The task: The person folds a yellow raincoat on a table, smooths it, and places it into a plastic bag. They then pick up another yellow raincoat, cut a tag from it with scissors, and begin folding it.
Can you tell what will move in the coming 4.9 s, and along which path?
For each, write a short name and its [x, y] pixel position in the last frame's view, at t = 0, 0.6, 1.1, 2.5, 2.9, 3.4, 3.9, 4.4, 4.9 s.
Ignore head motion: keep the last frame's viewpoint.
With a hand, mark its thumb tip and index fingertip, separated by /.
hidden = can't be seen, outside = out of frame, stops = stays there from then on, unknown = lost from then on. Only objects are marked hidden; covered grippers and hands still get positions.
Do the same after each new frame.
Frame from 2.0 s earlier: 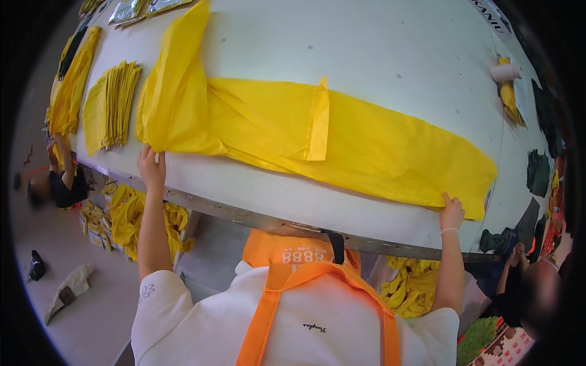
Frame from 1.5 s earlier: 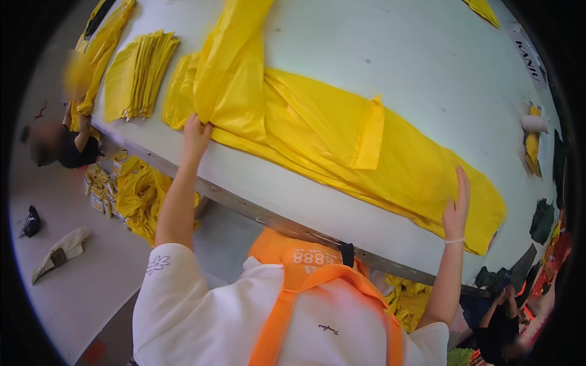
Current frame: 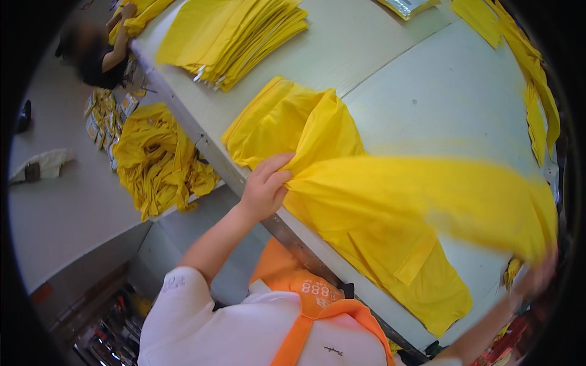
yellow raincoat: [366, 201] [374, 240] [380, 235] [426, 284] [432, 280] [432, 275] [429, 278] [425, 270] [419, 267]
left hand: [287, 184]/[290, 173] [313, 97]/[314, 83] [344, 154]/[351, 123] [403, 283]/[427, 262] [407, 281]/[427, 257] [410, 285]/[424, 257] [410, 284]/[423, 257] [410, 279]/[429, 259] [419, 289]/[441, 269]
right hand: [534, 243]/[542, 228] outside [455, 283]/[450, 283] [436, 326]/[432, 325] [445, 318]/[446, 324] [471, 289]/[479, 289] [452, 308]/[460, 312] [443, 314]/[441, 313] [444, 316]/[446, 315]

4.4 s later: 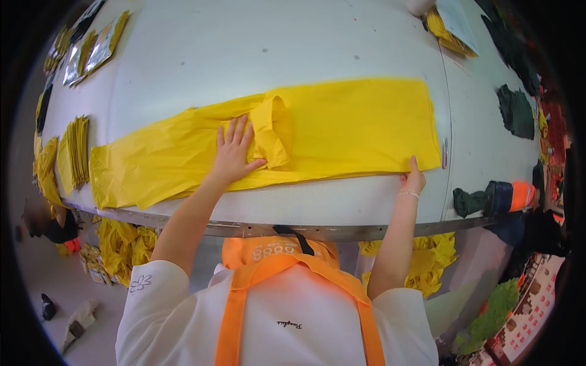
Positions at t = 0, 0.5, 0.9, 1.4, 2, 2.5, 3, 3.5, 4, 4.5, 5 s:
yellow raincoat: [279, 135] [263, 140] [254, 139] [236, 140] [141, 150] [140, 172] [142, 169] [142, 176] [146, 178] [134, 177] [149, 169]
right hand: [410, 154]/[414, 156] [419, 154]/[421, 152] [394, 150]/[396, 155] [421, 139]/[417, 131] [131, 195]/[117, 180] [135, 149]/[134, 140] [125, 137]/[133, 139] [128, 143]/[132, 140] [134, 141]/[143, 141] [124, 149]/[123, 144] [140, 167]/[138, 159]

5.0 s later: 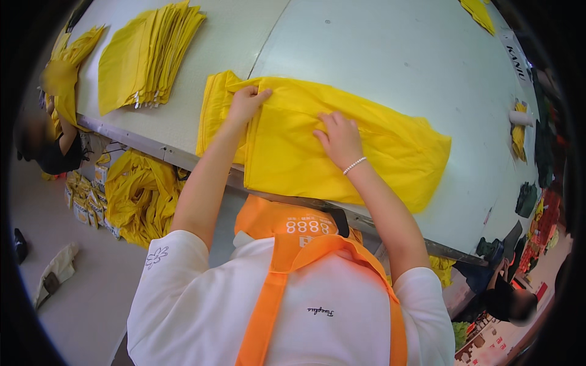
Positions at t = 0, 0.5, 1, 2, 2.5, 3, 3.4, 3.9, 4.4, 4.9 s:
yellow raincoat: [325, 142] [324, 139] [322, 131] [319, 132] [305, 126] [301, 122] [302, 125] [300, 119] [305, 121] [312, 126]
left hand: [270, 92]/[262, 95] [266, 104]/[257, 94] [258, 95]/[250, 76] [236, 90]/[234, 90] [228, 77]/[223, 86] [222, 73]/[217, 72] [220, 73]/[211, 52] [293, 87]/[287, 58] [293, 83]/[288, 55] [345, 125]/[344, 100]
right hand: [319, 136]/[321, 124] [317, 103]/[321, 99] [421, 122]/[427, 112] [422, 140]/[427, 146] [382, 158]/[388, 137] [419, 144]/[419, 143] [340, 138]/[343, 114] [330, 140]/[333, 117] [403, 144]/[407, 155] [409, 160]/[407, 152]

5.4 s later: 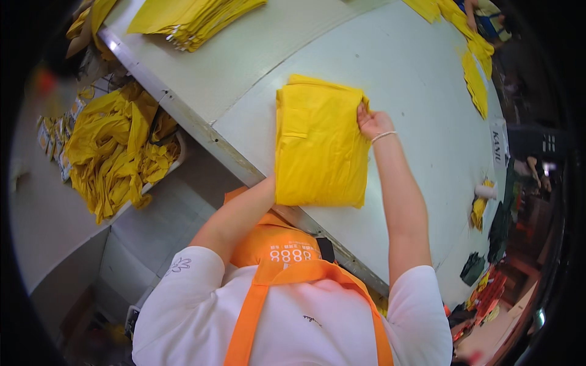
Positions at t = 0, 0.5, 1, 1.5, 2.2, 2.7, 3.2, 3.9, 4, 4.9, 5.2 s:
yellow raincoat: [321, 144] [313, 144] [314, 151] [315, 150] [317, 138] [343, 129] [322, 133] [307, 142] [305, 145] [295, 81] [294, 82]
left hand: [323, 171]/[328, 171] [305, 161]/[308, 171] [278, 146]/[261, 136] [297, 94]/[288, 98] [300, 73]/[291, 76] [277, 161]/[280, 154] [301, 153]/[274, 116] [279, 156]/[255, 151] [276, 156]/[254, 152] [257, 136]/[266, 124] [208, 17]/[197, 4]
right hand: [375, 107]/[368, 105] [346, 181]/[352, 181] [368, 152]/[370, 148] [367, 117]/[359, 125] [360, 104]/[361, 96] [359, 186]/[365, 183] [353, 154]/[355, 154] [329, 151]/[352, 150] [327, 152]/[350, 151] [274, 110]/[283, 83] [271, 114]/[278, 82]

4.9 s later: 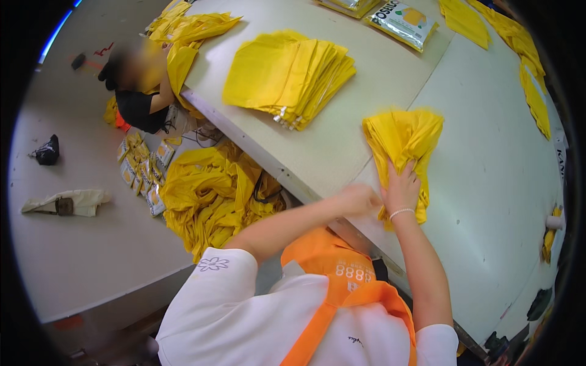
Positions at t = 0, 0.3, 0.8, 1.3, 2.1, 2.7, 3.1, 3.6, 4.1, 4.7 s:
yellow raincoat: [402, 157] [401, 158] [464, 216] [437, 265] [406, 235] [411, 245] [406, 248] [404, 242] [415, 244] [409, 203]
yellow plastic pouch bag: [264, 76] [266, 72] [381, 161] [393, 186] [426, 172] [423, 181] [382, 191] [446, 187] [452, 197] [414, 175]
left hand: [373, 211]/[379, 198] [307, 86]/[292, 72] [388, 222]/[393, 205] [393, 216]/[394, 210] [377, 195]/[373, 190] [394, 233]/[390, 229] [424, 190]/[415, 179] [385, 205]/[408, 180] [377, 223]/[405, 206] [381, 203]/[388, 200]
right hand: [385, 186]/[392, 160] [383, 189]/[387, 159] [460, 236]/[477, 212] [421, 296]/[437, 275] [409, 254]/[418, 230] [426, 229]/[436, 209] [393, 243]/[397, 222] [421, 229]/[428, 222] [448, 218]/[453, 211] [437, 192]/[446, 176]

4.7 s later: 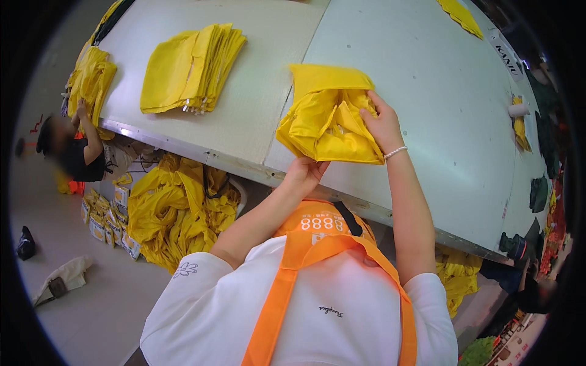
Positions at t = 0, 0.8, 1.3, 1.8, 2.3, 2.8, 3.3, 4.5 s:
yellow raincoat: [337, 130] [351, 137] [353, 144] [363, 134] [375, 127] [383, 126] [383, 140] [389, 161]
yellow plastic pouch bag: [325, 99] [331, 96] [340, 97] [345, 103] [358, 101] [358, 97] [359, 108] [372, 137]
left hand: [310, 142]/[318, 138] [341, 119]/[339, 106] [367, 118]/[360, 107] [345, 171]/[375, 147] [364, 157]/[398, 142] [373, 143]/[400, 132] [370, 160]/[383, 150] [393, 170]/[408, 148]
right hand: [359, 106]/[363, 89] [364, 157]/[355, 151] [372, 156]/[362, 151] [364, 159]/[363, 151] [374, 156]/[374, 153] [379, 154]/[379, 151] [381, 175]/[377, 169] [386, 193]/[387, 192]

